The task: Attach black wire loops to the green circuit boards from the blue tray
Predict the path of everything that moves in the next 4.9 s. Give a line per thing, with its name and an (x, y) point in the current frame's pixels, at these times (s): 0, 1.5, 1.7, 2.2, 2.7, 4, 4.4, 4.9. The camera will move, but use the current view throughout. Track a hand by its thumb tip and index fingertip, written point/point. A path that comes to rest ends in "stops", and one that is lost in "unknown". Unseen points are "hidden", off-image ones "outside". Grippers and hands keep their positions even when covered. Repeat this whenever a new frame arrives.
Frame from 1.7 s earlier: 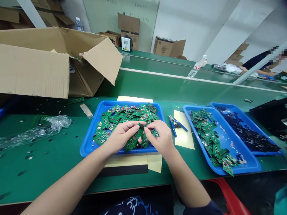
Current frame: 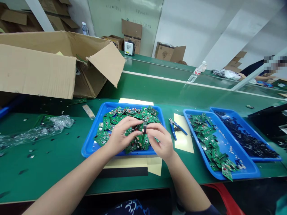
black curled tape strip: (145, 127) (153, 136) (151, 137) (154, 136) (155, 139) (155, 132) (152, 137) (151, 132)
green circuit board: (141, 130) (144, 132) (143, 132) (144, 133) (145, 134) (144, 130) (143, 132) (144, 134)
left hand: (141, 131)/(144, 124) (140, 133)/(147, 126) (140, 134)/(147, 125) (141, 133)/(147, 128) (141, 135)/(148, 131) (140, 133)/(145, 125) (140, 132)/(145, 127) (143, 135)/(150, 126)
right hand: (149, 135)/(144, 134) (167, 121)/(163, 113) (167, 120)/(163, 112) (162, 124)/(158, 119) (163, 118)/(153, 121) (146, 132)/(148, 134) (147, 132)/(149, 136) (145, 134)/(148, 137)

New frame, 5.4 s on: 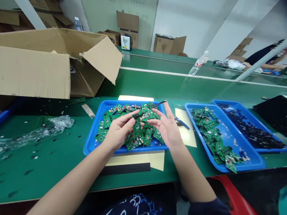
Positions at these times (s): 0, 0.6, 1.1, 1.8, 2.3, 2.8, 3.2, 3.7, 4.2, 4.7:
black curled tape strip: (161, 103) (155, 93) (150, 109) (222, 100) (195, 97) (144, 111) (138, 118) (154, 114) (144, 128) (136, 144)
green circuit board: (137, 124) (135, 127) (139, 135) hidden hidden hidden hidden hidden hidden hidden
green circuit board: hidden hidden hidden hidden hidden (109, 110) (130, 121) (136, 137) (137, 126) (136, 131)
left hand: (135, 119)/(137, 110) (137, 118)/(143, 118) (146, 127)/(150, 132) (114, 117)/(107, 117) (107, 119)/(108, 109) (112, 113)/(114, 106) (136, 125)/(135, 118) (140, 141)/(148, 136) (140, 127)/(139, 125) (141, 129)/(138, 131)
right hand: (161, 117)/(164, 102) (149, 126)/(165, 105) (146, 128)/(157, 109) (212, 114)/(228, 99) (191, 111)/(202, 94) (147, 122)/(144, 110) (143, 129)/(138, 118) (161, 113)/(160, 111) (148, 126)/(146, 124) (148, 124)/(145, 116)

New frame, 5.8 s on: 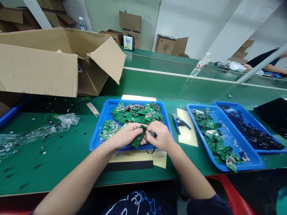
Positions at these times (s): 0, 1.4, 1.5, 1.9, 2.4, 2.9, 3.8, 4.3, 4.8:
black curled tape strip: (152, 148) (147, 123) (147, 123) (151, 120) (154, 118) (157, 124) (162, 137) (157, 138) (151, 126)
green circuit board: (139, 137) (137, 134) (137, 134) (143, 134) (145, 127) (141, 120) (146, 125) stops
left hand: (146, 132)/(151, 136) (144, 122)/(143, 133) (144, 121)/(143, 132) (149, 131)/(147, 139) (148, 131)/(148, 122) (143, 124)/(143, 116) (145, 130)/(147, 123) (144, 127)/(145, 121) (146, 129)/(148, 123)
right hand: (148, 132)/(148, 136) (150, 126)/(148, 122) (151, 125)/(148, 125) (156, 122)/(154, 114) (152, 128)/(150, 128) (153, 127)/(149, 119) (149, 129)/(150, 137) (149, 127)/(146, 124) (148, 126)/(149, 127)

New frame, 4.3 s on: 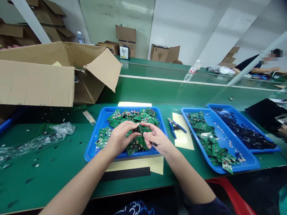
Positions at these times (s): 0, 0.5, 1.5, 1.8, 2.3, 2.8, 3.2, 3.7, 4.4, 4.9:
black curled tape strip: (152, 143) (146, 132) (149, 129) (147, 127) (149, 126) (148, 132) (155, 140) (157, 138) (151, 114) (146, 117)
green circuit board: (140, 130) (141, 132) (137, 137) (140, 139) (141, 136) (142, 135) (142, 134) (146, 133) stops
left hand: (139, 133)/(140, 127) (141, 135)/(143, 129) (139, 129)/(145, 127) (142, 135)/(147, 131) (144, 140)/(147, 133) (138, 134)/(143, 128) (138, 134)/(145, 130) (141, 133)/(147, 127) (145, 138)/(148, 131) (147, 138)/(145, 135)
right hand: (143, 133)/(142, 130) (143, 132)/(144, 133) (151, 130)/(150, 133) (150, 129)/(148, 131) (148, 132)/(149, 136) (150, 129)/(146, 133) (145, 137)/(146, 143) (144, 142)/(148, 148) (149, 133)/(149, 118) (148, 134)/(147, 120)

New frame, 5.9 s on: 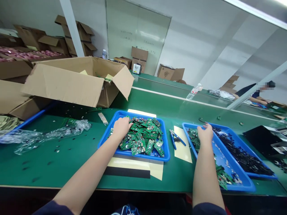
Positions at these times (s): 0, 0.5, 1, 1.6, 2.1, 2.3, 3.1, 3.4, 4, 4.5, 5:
black curled tape strip: (202, 121) (156, 119) (150, 134) (149, 132) (151, 133) (152, 133) (149, 137) (150, 137) (151, 137) (151, 134) (157, 132)
green circuit board: hidden (125, 120) (146, 133) (141, 133) (142, 134) (144, 135) (145, 143) (147, 145) (147, 144) (147, 141) (149, 143)
left hand: (132, 123)/(129, 124) (130, 119)/(129, 123) (150, 136)/(150, 135) (149, 135)/(145, 138) (150, 135)/(147, 137) (151, 136)/(147, 142) (151, 139)/(151, 144) (151, 139)/(151, 146) (149, 137)/(148, 147) (149, 133)/(154, 136) (151, 137)/(152, 148)
right hand: (197, 127)/(202, 123) (155, 129)/(159, 117) (150, 137)/(154, 123) (154, 138)/(147, 132) (154, 136)/(153, 136) (154, 135)/(155, 135) (152, 139)/(150, 140) (152, 139)/(151, 142) (151, 140)/(152, 137) (152, 138)/(153, 140) (159, 134)/(158, 127)

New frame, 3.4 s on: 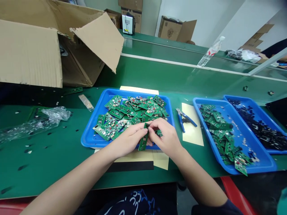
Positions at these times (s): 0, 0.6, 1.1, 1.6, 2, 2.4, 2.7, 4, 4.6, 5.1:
black curled tape strip: (148, 125) (150, 125) (150, 121) (158, 119) (157, 115) (158, 118) (155, 120) (148, 121) (151, 122) (156, 122)
green circuit board: (144, 138) (144, 136) (143, 133) (147, 135) (147, 125) (151, 126) (149, 123) (147, 124) (146, 133) (149, 134)
left hand: (150, 130)/(151, 140) (147, 126)/(147, 140) (147, 122)/(154, 124) (150, 128)/(152, 141) (146, 125)/(154, 114) (149, 130)/(159, 117) (146, 127)/(155, 114) (148, 126)/(150, 117) (152, 130)/(155, 125) (153, 132)/(156, 128)
right hand: (152, 129)/(151, 133) (150, 129)/(151, 124) (152, 127)/(153, 130) (162, 122)/(161, 112) (156, 125)/(154, 125) (158, 124)/(158, 128) (155, 132)/(153, 130) (153, 125)/(155, 120) (156, 124)/(156, 128) (161, 123)/(161, 128)

